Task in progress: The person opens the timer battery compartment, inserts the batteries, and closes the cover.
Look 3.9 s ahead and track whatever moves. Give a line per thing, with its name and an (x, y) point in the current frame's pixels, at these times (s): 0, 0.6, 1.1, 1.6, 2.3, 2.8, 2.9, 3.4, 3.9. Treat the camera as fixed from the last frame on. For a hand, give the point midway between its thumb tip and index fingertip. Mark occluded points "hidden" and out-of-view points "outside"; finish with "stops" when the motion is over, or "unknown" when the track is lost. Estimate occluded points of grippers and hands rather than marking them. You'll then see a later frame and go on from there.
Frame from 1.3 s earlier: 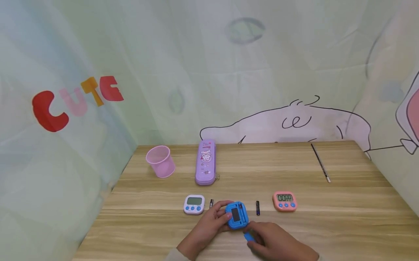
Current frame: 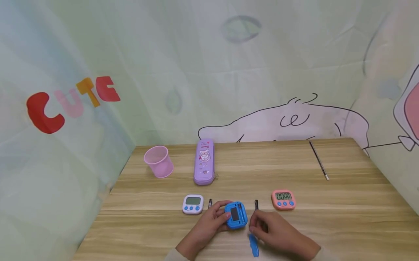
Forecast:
black AAA battery: (257, 206) (257, 206) (257, 206) (257, 208) (256, 210) (257, 213) (256, 212) (252, 211) (246, 214)
right hand: (241, 226) (243, 207) (245, 205) (247, 206) (246, 207) (245, 212) (246, 213) (241, 210) (235, 213)

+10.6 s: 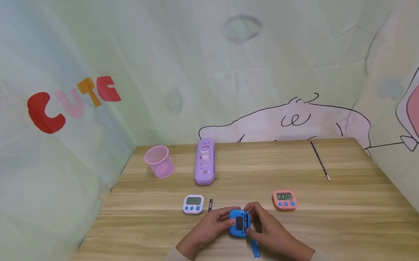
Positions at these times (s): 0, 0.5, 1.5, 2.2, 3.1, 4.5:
blue battery cover: (255, 248) (255, 248) (255, 248) (255, 248) (257, 244) (256, 223)
right hand: (235, 218) (237, 217) (242, 234) (243, 239) (245, 241) (247, 216)

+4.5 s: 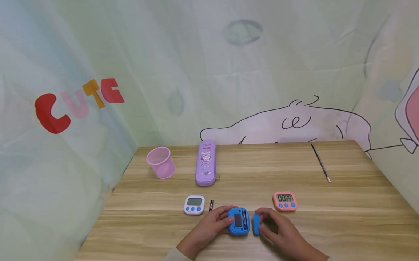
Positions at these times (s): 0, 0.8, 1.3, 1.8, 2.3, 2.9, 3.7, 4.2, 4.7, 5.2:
blue battery cover: (257, 224) (247, 219) stops
right hand: (248, 217) (239, 212) stops

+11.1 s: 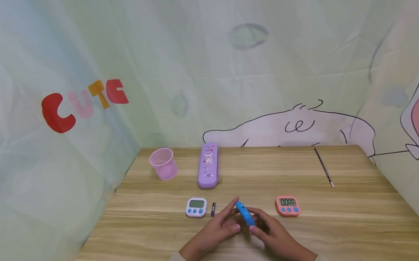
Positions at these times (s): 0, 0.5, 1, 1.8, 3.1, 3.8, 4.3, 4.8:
blue digital timer: (245, 215) (246, 212) (245, 214) (244, 209) (245, 206) (250, 206) stops
left hand: (230, 209) (230, 210) (230, 209) (228, 204) (205, 200) (196, 205) stops
right hand: (239, 215) (244, 215) (244, 213) (241, 207) (240, 205) (245, 205) (245, 204) (242, 201)

